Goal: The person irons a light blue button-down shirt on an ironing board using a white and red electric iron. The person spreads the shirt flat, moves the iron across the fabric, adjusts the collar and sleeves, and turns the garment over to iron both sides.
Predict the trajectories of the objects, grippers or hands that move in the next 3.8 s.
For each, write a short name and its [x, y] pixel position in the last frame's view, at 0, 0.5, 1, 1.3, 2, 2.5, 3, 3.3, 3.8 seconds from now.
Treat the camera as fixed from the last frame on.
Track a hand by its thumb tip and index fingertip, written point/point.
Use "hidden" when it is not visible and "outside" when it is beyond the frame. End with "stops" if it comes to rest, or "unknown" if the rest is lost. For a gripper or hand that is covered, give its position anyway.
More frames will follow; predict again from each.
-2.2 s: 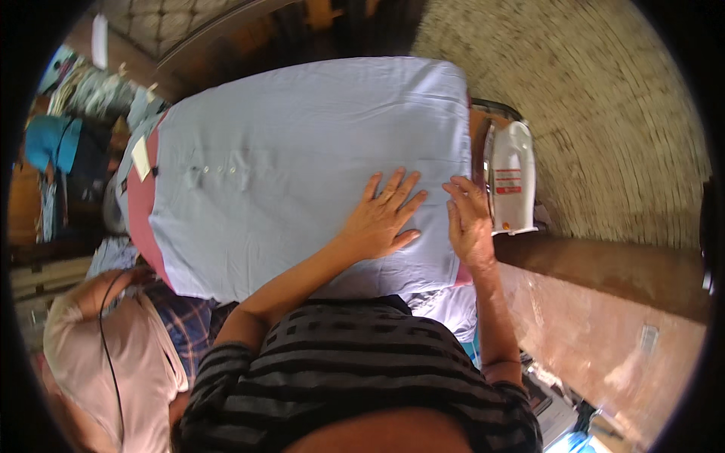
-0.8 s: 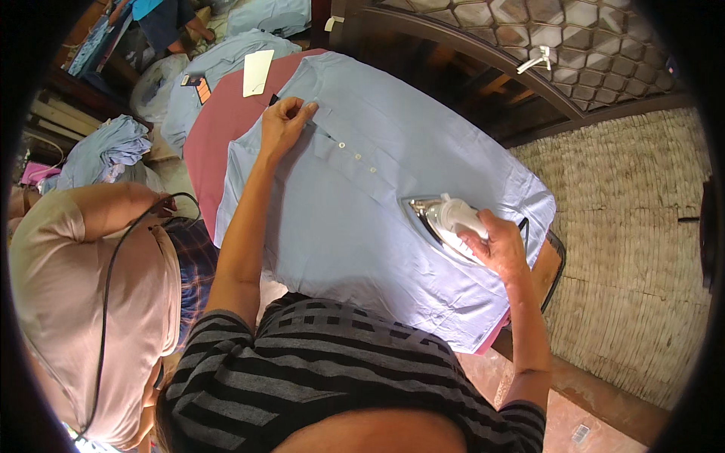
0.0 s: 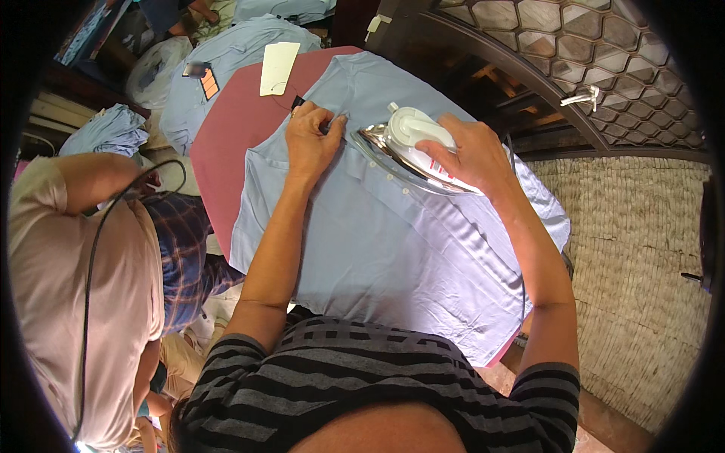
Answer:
white and red electric iron: [417, 153] [413, 147] [419, 160] [407, 146] [419, 141] [425, 120] [485, 175] [496, 195] [484, 263]
left hand: [343, 119]/[331, 123] [341, 117]/[335, 117] [341, 107]/[332, 108] [336, 110]/[331, 108] [334, 114]/[328, 111] [338, 114]/[332, 112] [332, 106]/[323, 104] [328, 105]/[317, 101] [299, 148]/[283, 131]
right hand: [422, 145]/[447, 139] [416, 135]/[441, 132] [420, 143]/[443, 138] [410, 134]/[433, 129] [420, 136]/[436, 129] [420, 98]/[438, 95] [479, 157]/[485, 149] [496, 181]/[501, 173] [487, 257]/[500, 253]

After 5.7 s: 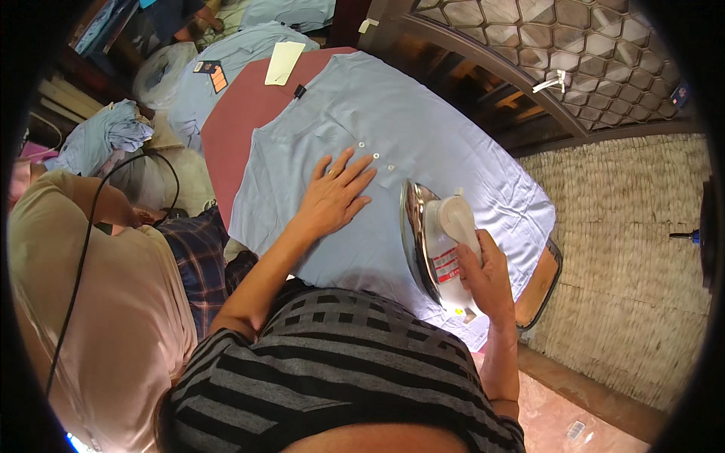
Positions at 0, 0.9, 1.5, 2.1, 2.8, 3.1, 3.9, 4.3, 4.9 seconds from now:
white and red electric iron: [443, 243] [390, 211] [382, 205] [375, 193] [436, 279] [384, 261] [343, 208] [408, 264] [446, 186]
light blue button-down shirt: [391, 195] [407, 174] [392, 163] [404, 169] [384, 207] [396, 193] [396, 184] [401, 203] [390, 199]
left hand: [365, 193]/[374, 169] [329, 132]/[317, 128] [327, 127]/[314, 125] [324, 127]/[314, 120] [256, 121]/[246, 121] [256, 121]/[248, 122] [261, 125]/[252, 124] [308, 116]/[298, 106] [344, 101]/[330, 100]
right hand: [455, 244]/[457, 243] [392, 215]/[403, 216] [385, 208]/[395, 211] [378, 192]/[386, 190] [445, 284]/[449, 276] [389, 260]/[397, 248] [339, 201]/[356, 199] [413, 268]/[422, 258] [450, 184]/[461, 186]

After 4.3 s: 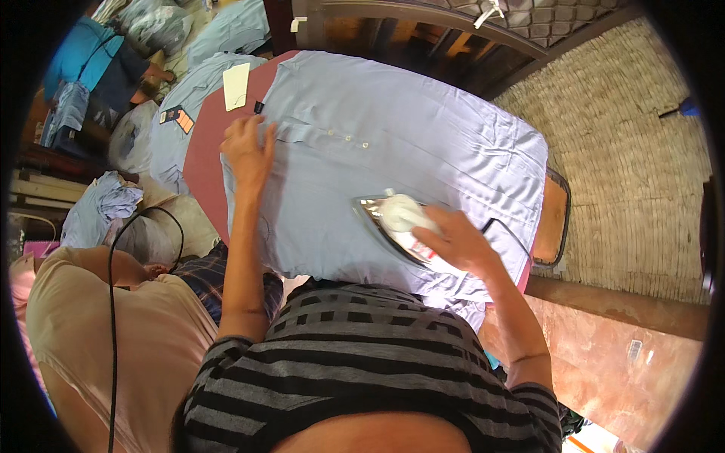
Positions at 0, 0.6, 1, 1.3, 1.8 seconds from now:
white and red electric iron: [408, 229] [419, 143] [415, 129] [387, 116] [397, 102]
light blue button-down shirt: [385, 176] [374, 176] [369, 170] [363, 165] [371, 169]
left hand: [271, 127]/[259, 121] [299, 101]/[287, 106] stops
right hand: [413, 230]/[420, 219] [421, 139]/[434, 139] [416, 120]/[429, 120] [394, 107]/[410, 104] [390, 89]/[405, 89]

